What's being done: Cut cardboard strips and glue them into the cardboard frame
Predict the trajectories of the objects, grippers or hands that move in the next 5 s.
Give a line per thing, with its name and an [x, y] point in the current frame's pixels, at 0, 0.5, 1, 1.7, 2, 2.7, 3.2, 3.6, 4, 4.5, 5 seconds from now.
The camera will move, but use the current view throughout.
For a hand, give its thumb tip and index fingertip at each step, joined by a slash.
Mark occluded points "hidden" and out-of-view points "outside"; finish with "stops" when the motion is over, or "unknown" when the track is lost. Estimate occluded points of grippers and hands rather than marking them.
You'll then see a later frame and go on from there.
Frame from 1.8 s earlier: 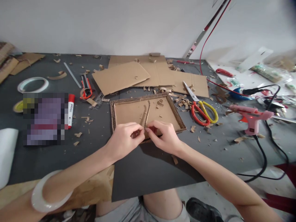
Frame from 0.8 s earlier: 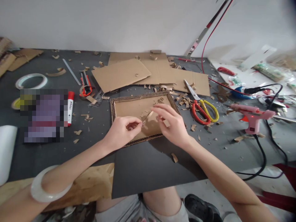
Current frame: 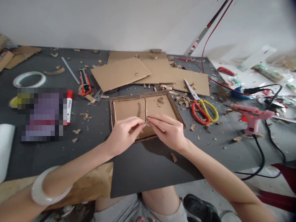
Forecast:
thin cardboard strip: [146, 112] [139, 112] [137, 114] [149, 112] [150, 112] [148, 114] [151, 113] [152, 113] [154, 112] [152, 112] [150, 123]
right hand: [152, 124]/[144, 122] [152, 125]/[143, 124] [152, 126]/[144, 126] [152, 124]/[150, 127] [152, 124]/[152, 128] [150, 125]/[150, 126] [149, 127]/[151, 128] [152, 124]/[152, 126] [154, 122]/[155, 123] [152, 124]/[152, 122] [152, 126]/[147, 128]

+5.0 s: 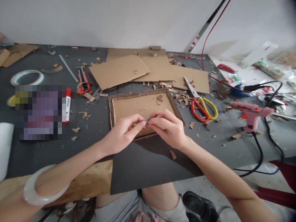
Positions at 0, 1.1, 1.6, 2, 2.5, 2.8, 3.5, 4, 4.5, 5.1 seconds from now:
thin cardboard strip: [148, 121] [145, 114] [141, 113] [143, 113] [151, 113] [151, 112] [151, 115] [152, 109] [152, 112] [151, 106]
left hand: [147, 122]/[146, 129] [147, 123]/[146, 129] [147, 124]/[147, 129] [147, 125]/[146, 130] [147, 123]/[146, 130] [148, 123]/[146, 129] [146, 121]/[145, 127] [146, 124]/[146, 128] [143, 123]/[141, 128] [139, 115]/[140, 121]
right hand: [151, 124]/[146, 126] [150, 125]/[147, 126] [150, 126]/[147, 127] [151, 127]/[147, 129] [154, 123]/[152, 127] [151, 125]/[151, 125] [155, 121]/[153, 121] [148, 121]/[148, 122] [151, 117]/[151, 119] [167, 106]/[164, 106]

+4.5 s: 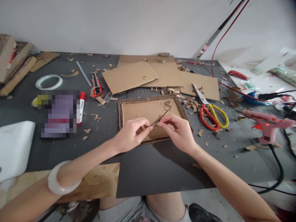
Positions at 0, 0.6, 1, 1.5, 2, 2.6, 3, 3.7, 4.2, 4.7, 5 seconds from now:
thin cardboard strip: [161, 117] [160, 111] [161, 115] [158, 112] [155, 110] [146, 115] [145, 116] [145, 115] [158, 111] [157, 112] [153, 114]
left hand: [151, 127]/[149, 133] [148, 120]/[148, 125] [151, 125]/[151, 129] [149, 122]/[148, 128] [149, 123]/[150, 126] [149, 124]/[150, 127] [150, 125]/[151, 128] [150, 125]/[151, 128] [149, 125]/[151, 126] [150, 127]/[151, 128] [150, 129]/[151, 130]
right hand: [159, 123]/[160, 124] [176, 112]/[174, 112] [155, 125]/[154, 126] [186, 103]/[184, 107] [155, 124]/[150, 122] [154, 125]/[148, 124] [155, 126]/[148, 126] [154, 124]/[149, 126] [155, 125]/[152, 126] [155, 126]/[154, 126] [155, 125]/[154, 128]

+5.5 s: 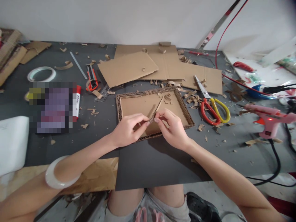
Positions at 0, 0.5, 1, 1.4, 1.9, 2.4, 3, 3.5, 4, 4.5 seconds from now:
thin cardboard strip: [157, 109] [154, 108] [157, 111] [158, 106] [155, 106] [146, 110] [147, 111] [153, 112] [156, 113] [159, 115]
right hand: [156, 119]/[156, 122] [154, 121]/[154, 123] [169, 107]/[170, 110] [168, 112]/[164, 110] [156, 121]/[149, 121] [155, 122]/[147, 122] [155, 122]/[150, 123] [156, 123]/[151, 124] [155, 125]/[151, 125] [156, 126]/[151, 126]

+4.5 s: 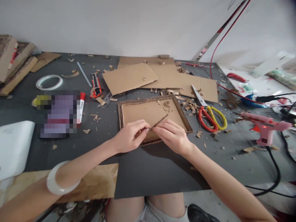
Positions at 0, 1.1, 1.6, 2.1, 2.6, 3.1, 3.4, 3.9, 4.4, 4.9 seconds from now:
thin cardboard strip: [159, 121] [163, 117] [154, 119] [155, 120] [158, 118] [152, 119] [151, 119] [148, 118] [149, 117] [150, 117]
left hand: [148, 130]/[149, 133] [154, 135]/[155, 132] [149, 120]/[151, 118] [150, 124]/[151, 118] [151, 127]/[150, 118] [151, 130]/[152, 119] stops
right hand: [156, 132]/[151, 132] [158, 124]/[154, 121] [165, 121]/[155, 112] [166, 120]/[158, 112] [156, 126]/[151, 125] [154, 127]/[149, 127] stops

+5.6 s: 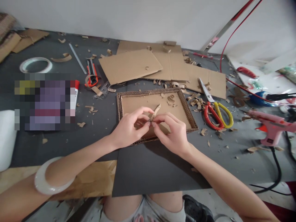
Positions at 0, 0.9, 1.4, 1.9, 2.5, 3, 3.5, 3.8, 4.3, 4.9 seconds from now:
thin cardboard strip: [155, 113] [152, 113] [157, 111] [156, 115] [156, 114] [157, 113] [155, 120] [153, 123] [154, 122] [157, 119]
left hand: [151, 124]/[154, 115] [151, 124]/[154, 116] [154, 122]/[153, 116] [150, 121]/[152, 117] [152, 123]/[154, 119] [147, 120]/[149, 116] [150, 122]/[151, 119] stops
right hand: [155, 123]/[153, 124] [157, 121]/[154, 124] [158, 121]/[155, 123] [165, 115]/[163, 116] [157, 122]/[157, 123] [174, 107]/[177, 110] [162, 121]/[158, 118] [157, 125]/[152, 126] [156, 126]/[152, 128] [156, 126]/[153, 126]

